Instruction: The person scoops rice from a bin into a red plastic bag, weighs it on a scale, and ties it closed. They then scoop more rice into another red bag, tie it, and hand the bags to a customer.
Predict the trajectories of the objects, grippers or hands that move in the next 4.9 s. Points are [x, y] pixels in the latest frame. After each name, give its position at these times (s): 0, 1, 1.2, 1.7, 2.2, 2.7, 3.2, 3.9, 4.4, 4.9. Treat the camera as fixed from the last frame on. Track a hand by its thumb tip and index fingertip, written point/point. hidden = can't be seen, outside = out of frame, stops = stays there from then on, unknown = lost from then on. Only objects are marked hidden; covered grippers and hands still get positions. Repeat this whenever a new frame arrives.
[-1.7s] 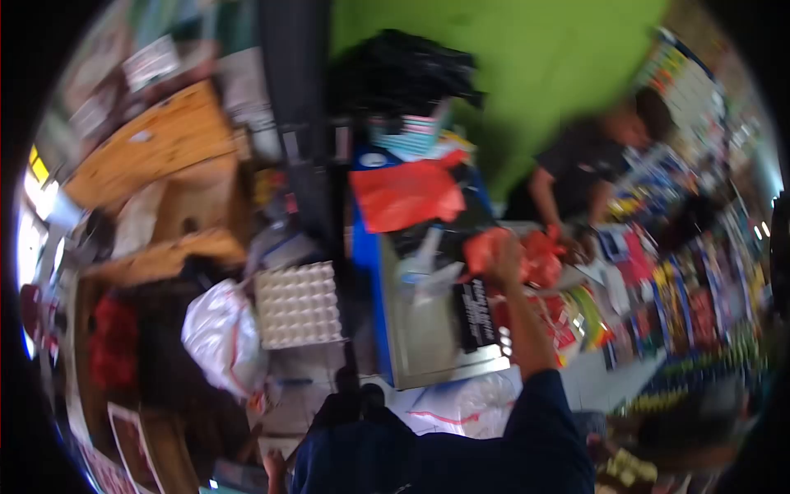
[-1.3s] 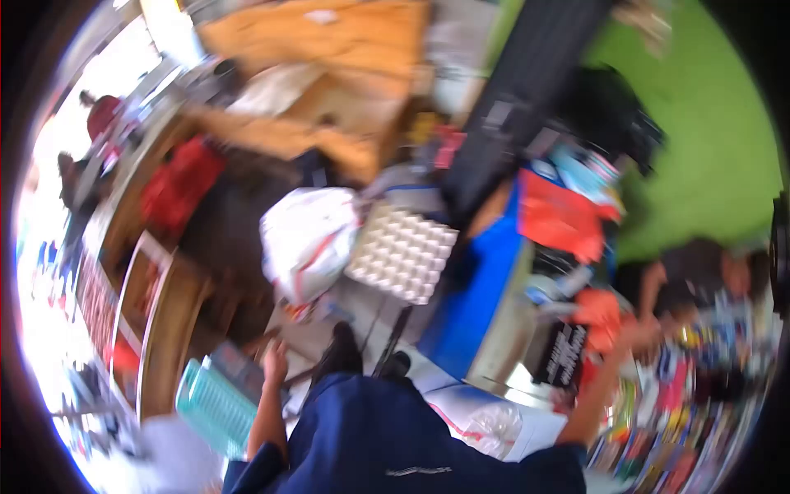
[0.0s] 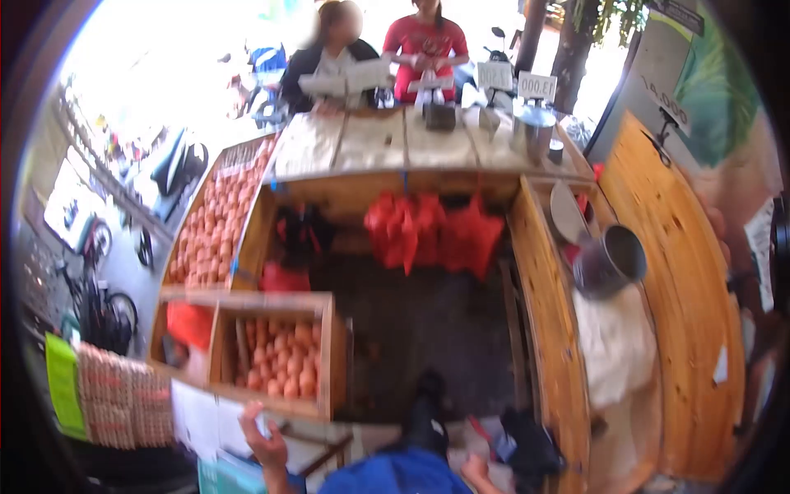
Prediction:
large metal measuring can: [533, 133] [533, 133] [533, 133] [537, 141] [532, 99] [456, 109] [440, 106] [435, 111] [435, 123] [437, 136]
medium dark metal measuring can: [438, 117] [438, 117] [438, 117] [443, 116] [412, 98] [364, 139] stops
left hand: [269, 417]/[259, 403] [308, 234]/[286, 233] [366, 137]/[356, 130] [428, 108]/[428, 114] [387, 99]/[394, 96] [348, 144]/[346, 148] [419, 101]/[414, 107] [421, 88]/[414, 89] [449, 106]/[437, 98] [439, 120]/[432, 130]
right hand: [465, 459]/[469, 456] [549, 123]/[553, 131] [548, 116]/[555, 127] [559, 136]/[555, 143] [558, 86]/[554, 94] [484, 88]/[481, 93] [458, 94]/[458, 97] [450, 119]/[440, 117] [453, 143]/[444, 141] [452, 126]/[446, 130]

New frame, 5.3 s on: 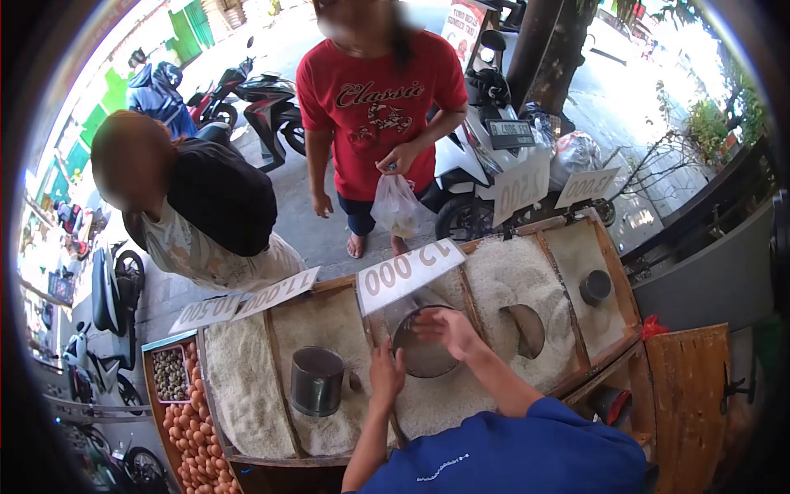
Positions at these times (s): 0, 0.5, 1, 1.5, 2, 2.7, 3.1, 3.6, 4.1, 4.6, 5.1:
large metal measuring can: [427, 342] [419, 324] [426, 325] stops
metal rice scoop: [523, 330] [523, 330] [523, 330] [523, 330] [556, 346] [470, 381] [447, 393] [467, 392] [476, 383] [471, 351] [459, 392]
left hand: [400, 350]/[388, 335] [390, 346]/[384, 340] [391, 344]/[385, 340] [401, 395]/[391, 380] [423, 430]/[409, 411] [431, 406]/[415, 388] [418, 394]/[406, 378] [422, 408]/[418, 389] [412, 405]/[400, 386] [437, 416]/[433, 396] [427, 412]/[412, 393]
right hand: [439, 313]/[431, 310] [462, 304]/[464, 300] [462, 305]/[465, 304] [511, 312]/[525, 289] [566, 334]/[581, 303] [470, 393]/[482, 370] [453, 387]/[450, 373] [487, 392]/[486, 387] [508, 386]/[504, 383] [492, 344]/[501, 324] [462, 389]/[467, 367]

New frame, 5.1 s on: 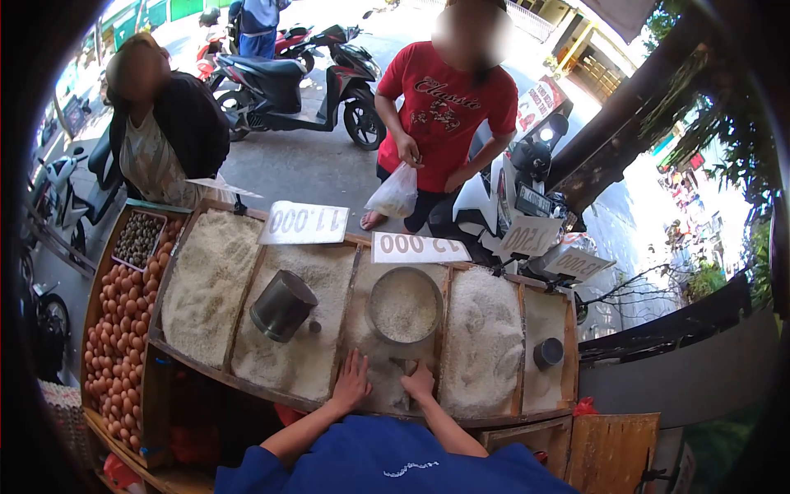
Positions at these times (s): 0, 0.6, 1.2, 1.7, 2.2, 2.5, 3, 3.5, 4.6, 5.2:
metal rice scoop: [402, 380] [387, 382] [428, 377] [436, 335] [441, 330] [450, 341] [393, 377] [408, 381] [465, 328] [475, 317]
left hand: [369, 382]/[365, 357] [376, 386]/[372, 361] [404, 371]/[413, 350] [402, 309]/[404, 288] [402, 306]/[403, 284] [405, 320]/[412, 298] [369, 373]/[368, 349] [388, 379]/[387, 353] [403, 299]/[400, 274] [349, 321]/[348, 302]
right hand: [409, 376]/[420, 361] [407, 383]/[406, 378] [453, 384]/[452, 385] [458, 333]/[461, 326] [464, 328]/[470, 320] [471, 334]/[481, 327] [406, 370]/[418, 357] [440, 383]/[438, 384] [498, 330]/[497, 330] [507, 310]/[506, 304]

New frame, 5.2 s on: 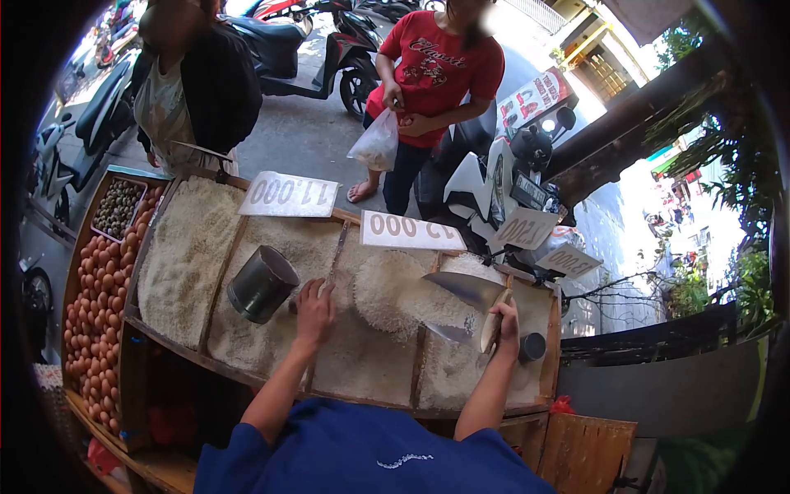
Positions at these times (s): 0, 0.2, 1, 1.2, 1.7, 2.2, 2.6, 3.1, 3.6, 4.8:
metal rice scoop: [464, 310] [484, 316] [465, 349] stops
wooden leveling stick: [294, 306] [301, 306] [356, 307] [403, 281] [393, 276] [358, 357] [319, 357] [270, 355] stops
left hand: [332, 305]/[332, 285] [302, 322]/[306, 305] [330, 309]/[327, 290] [368, 273]/[365, 261] [358, 272]/[359, 263] [327, 346]/[328, 337] [260, 363]/[259, 349] [267, 438]/[263, 424] outside outside
right hand: [498, 306]/[497, 299] [521, 308]/[521, 299] [435, 306]/[438, 297] [442, 286]/[435, 288] [433, 280]/[431, 270] [404, 352]/[408, 346] [390, 389]/[396, 380] [358, 410]/[361, 395] [357, 418]/[358, 404] [360, 418]/[358, 406]

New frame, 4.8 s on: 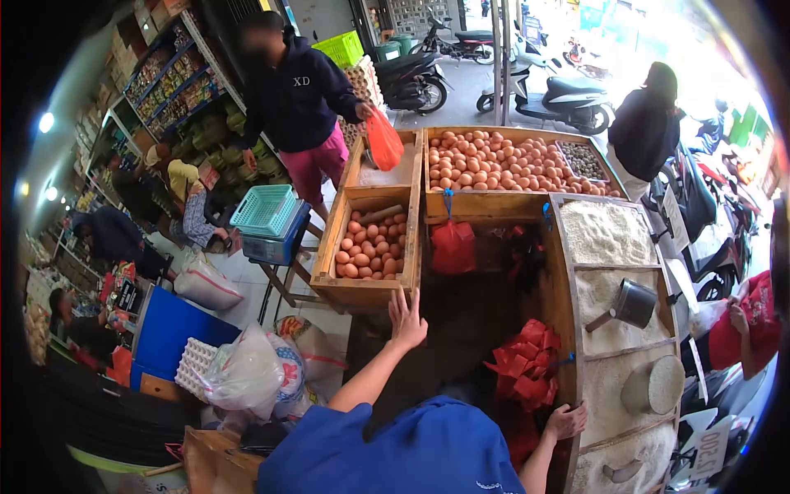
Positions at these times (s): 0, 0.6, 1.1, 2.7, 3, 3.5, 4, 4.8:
left hand: [422, 319]/[415, 287] [422, 312]/[409, 269] [426, 314]/[408, 270] unknown
right hand: [571, 409]/[586, 401] [570, 407]/[588, 400] [494, 456]/[496, 449] [488, 409]/[495, 411] [488, 402]/[493, 404] [494, 398]/[494, 394] unknown

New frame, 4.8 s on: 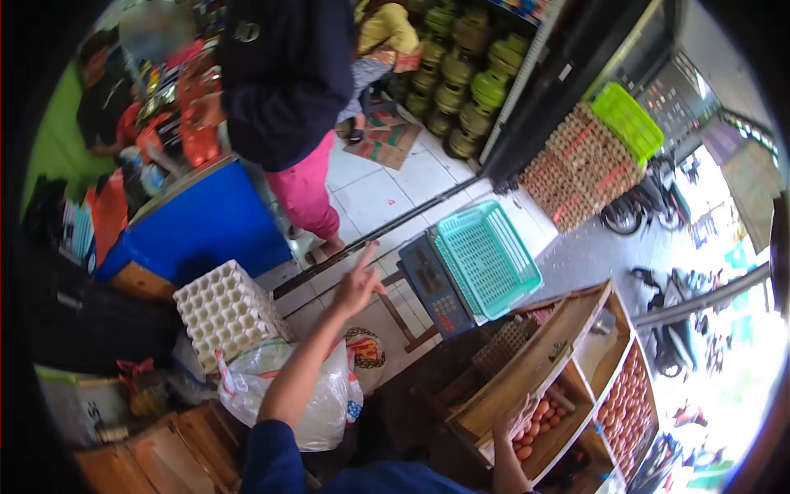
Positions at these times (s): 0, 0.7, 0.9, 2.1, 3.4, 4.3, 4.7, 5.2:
left hand: [378, 271]/[372, 247] [484, 316]/[491, 288] [473, 322]/[458, 294] [448, 375]/[446, 344] [434, 349]/[410, 329] [417, 387]/[405, 366] [442, 294]/[405, 293] [432, 315]/[409, 303]
right hand: [508, 405]/[529, 394] [513, 403]/[528, 393] [517, 401]/[528, 392] [511, 407]/[516, 400] [508, 409]/[514, 403] [513, 406]/[519, 401] stops

